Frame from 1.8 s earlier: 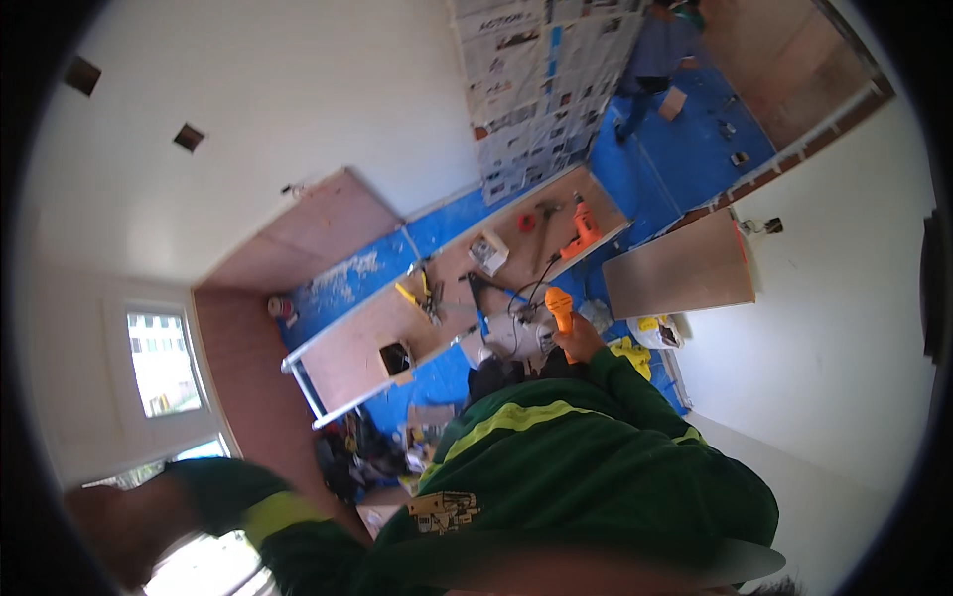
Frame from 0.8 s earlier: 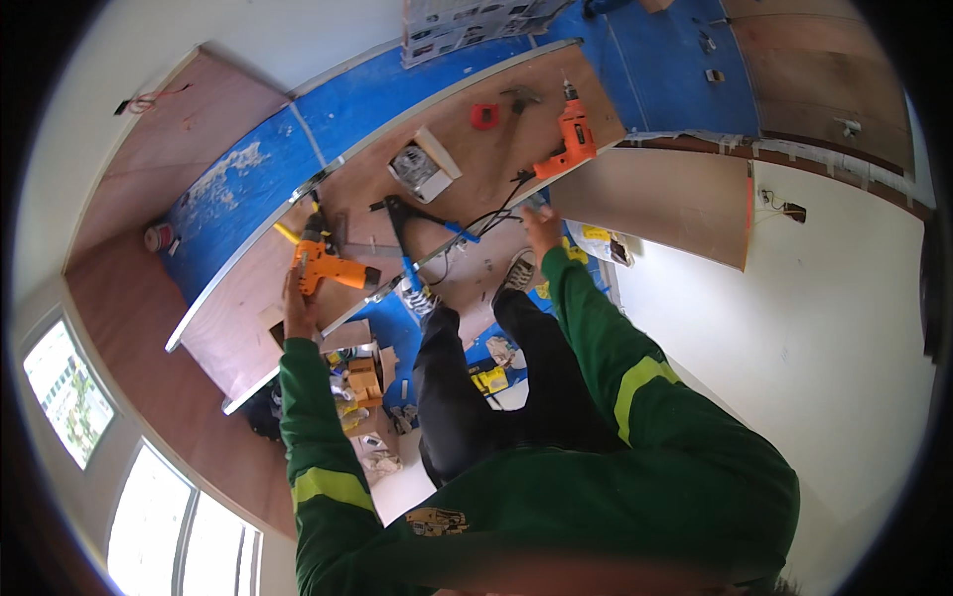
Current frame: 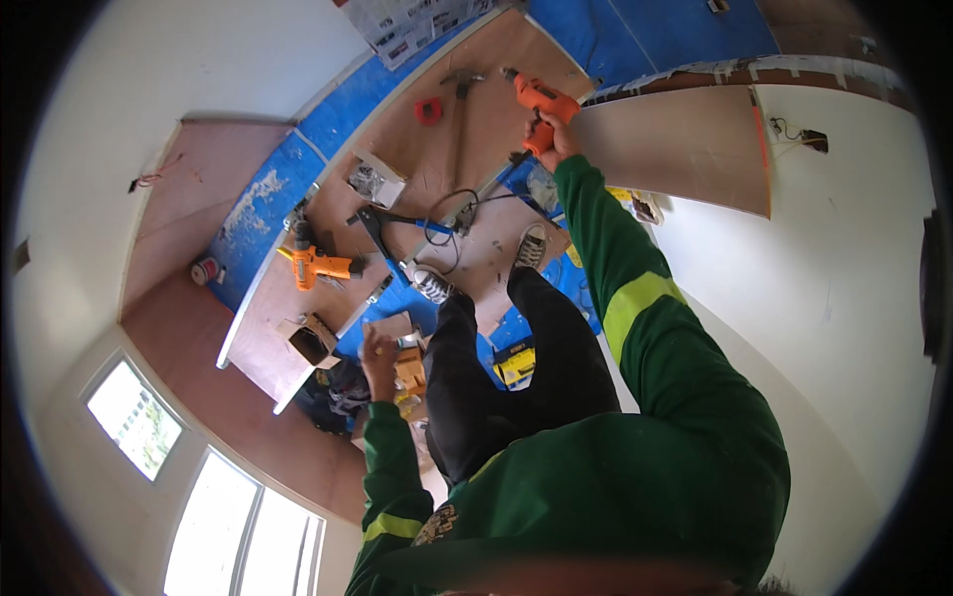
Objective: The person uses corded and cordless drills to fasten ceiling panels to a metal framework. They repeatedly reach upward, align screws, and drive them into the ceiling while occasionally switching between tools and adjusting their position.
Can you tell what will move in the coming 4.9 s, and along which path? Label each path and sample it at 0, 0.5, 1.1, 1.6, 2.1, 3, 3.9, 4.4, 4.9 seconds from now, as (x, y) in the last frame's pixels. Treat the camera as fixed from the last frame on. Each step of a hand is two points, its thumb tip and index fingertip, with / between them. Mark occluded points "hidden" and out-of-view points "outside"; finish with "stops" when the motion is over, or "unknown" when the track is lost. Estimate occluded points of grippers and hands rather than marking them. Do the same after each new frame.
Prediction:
red-orange corded drill: (545, 103) (764, 380) hidden hidden hidden hidden hidden (804, 538) (575, 256)
left hand: (386, 337)/(373, 326) (379, 317)/(371, 295) (738, 212)/(829, 59) unknown
right hand: (543, 111)/(539, 112) (720, 388)/(715, 347) unknown

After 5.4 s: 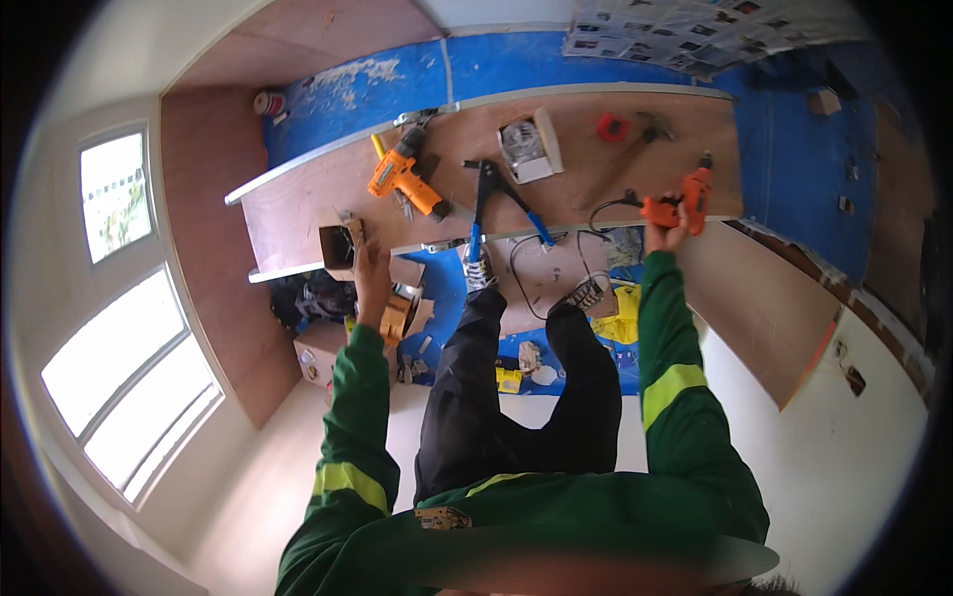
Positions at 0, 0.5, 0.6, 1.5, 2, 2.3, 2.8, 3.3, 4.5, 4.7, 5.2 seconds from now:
yellow-orange cordless drill: (396, 171) (396, 171) (396, 171) (396, 170) (530, 364) (672, 512) (736, 594) outside hidden hidden hidden
small dark screw: hidden hidden hidden hidden (394, 248) (607, 267) hidden hidden hidden hidden hidden
left hand: (386, 250)/(379, 241) (369, 259)/(361, 254) (358, 257)/(349, 253) (334, 254)/(333, 248) (382, 251)/(391, 247) (556, 237)/(591, 254) unknown
right hand: (681, 205)/(679, 196) (681, 201)/(672, 214) (689, 201)/(677, 216) (421, 199)/(430, 174) (505, 355)/(512, 341) (609, 460)/(621, 442) (715, 547)/(728, 536) outside unknown

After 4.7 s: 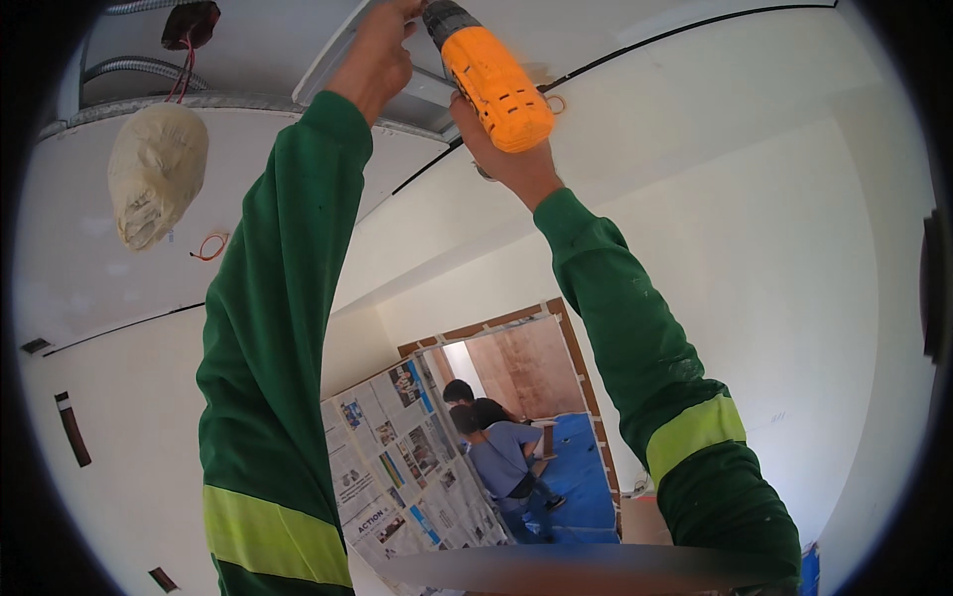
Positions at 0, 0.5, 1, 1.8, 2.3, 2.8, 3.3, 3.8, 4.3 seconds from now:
yellow-orange cordless drill: (490, 80) (492, 81) (498, 92) (491, 144) (479, 159) (485, 157) (481, 168) (544, 430) outside
small dark screw: hidden hidden (428, 0) (436, 33) (441, 50) (455, 51) (445, 60) (390, 326) hidden
left hand: outside outside/(429, 5) (421, 2)/(445, 8) (431, 35)/(450, 45) (438, 50)/(451, 62) (451, 49)/(461, 61) (444, 61)/(453, 71) (386, 343)/(406, 342) unknown
right hand: (443, 124)/(470, 82) (446, 117)/(469, 84) (452, 132)/(470, 95) (457, 166)/(476, 132) (450, 180)/(458, 156) (454, 174)/(480, 140) (452, 186)/(475, 153) (494, 436)/(492, 434) outside

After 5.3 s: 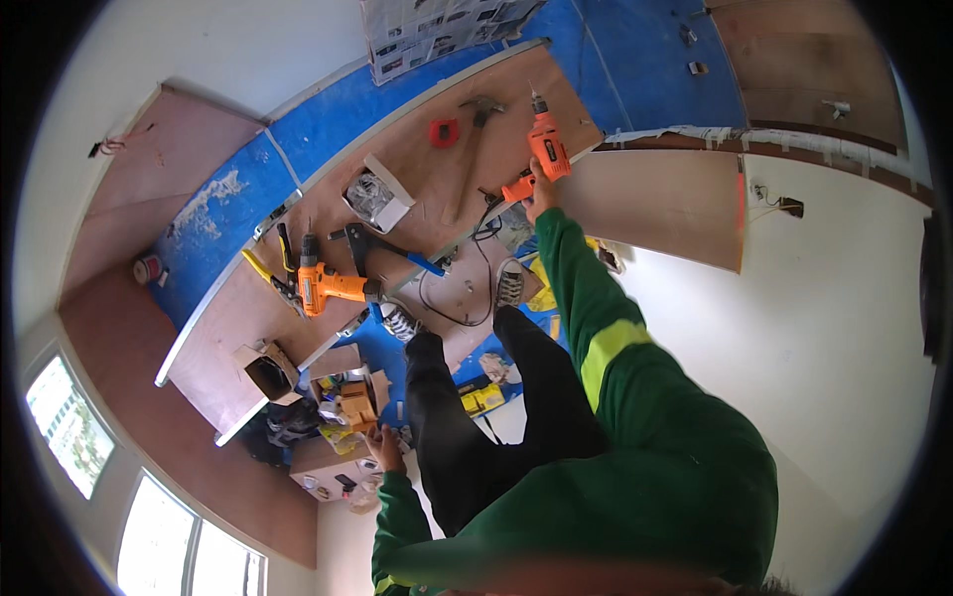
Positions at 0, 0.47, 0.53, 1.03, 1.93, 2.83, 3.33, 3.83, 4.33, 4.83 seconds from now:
red-orange corded drill: (546, 149) (567, 170) (586, 182) (837, 380) hidden hidden hidden hidden hidden hidden
left hand: (381, 422)/(370, 421) (368, 397)/(354, 390) (368, 379)/(351, 370) unknown
right hand: (520, 166)/(525, 170) (557, 170)/(556, 173) (571, 186)/(571, 184) (782, 384)/(789, 347) unknown

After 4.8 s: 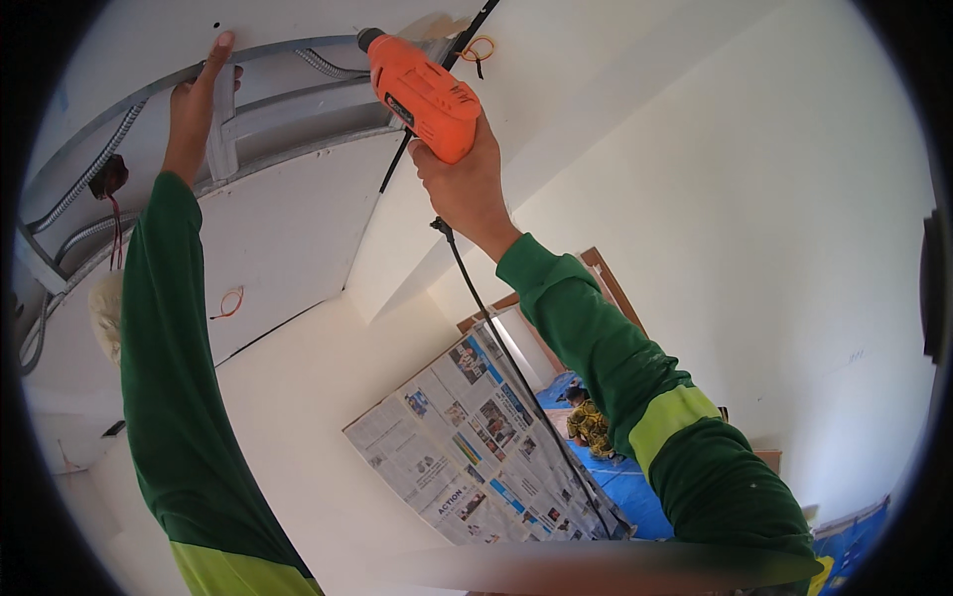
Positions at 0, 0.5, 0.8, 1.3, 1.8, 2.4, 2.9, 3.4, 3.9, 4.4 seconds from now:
left hand: (228, 38)/(233, 58) (232, 35)/(237, 53) (231, 35)/(236, 52) (231, 36)/(234, 55) (230, 36)/(234, 50) (231, 30)/(233, 74) (230, 28)/(232, 70) (230, 29)/(228, 77) (233, 28)/(234, 72) (230, 29)/(222, 79)

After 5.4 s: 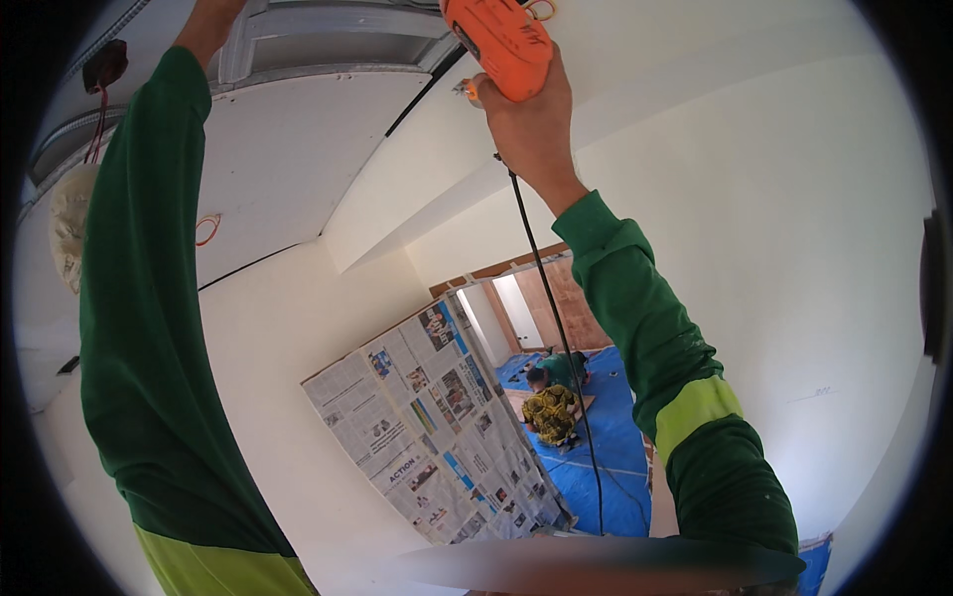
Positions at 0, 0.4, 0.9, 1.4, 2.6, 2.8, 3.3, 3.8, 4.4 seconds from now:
red-orange corded drill: (499, 40) (501, 40) (475, 17) (481, 16) (497, 12) (500, 11) (505, 8) (492, 13) (511, 33)
right hand: (482, 78)/(507, 48) (483, 79)/(509, 44) (475, 68)/(502, 9) (497, 68)/(516, 7) (511, 67)/(523, 7) (509, 70)/(523, 12) (498, 78)/(508, 60) (471, 91)/(475, 55) (491, 100)/(502, 89)

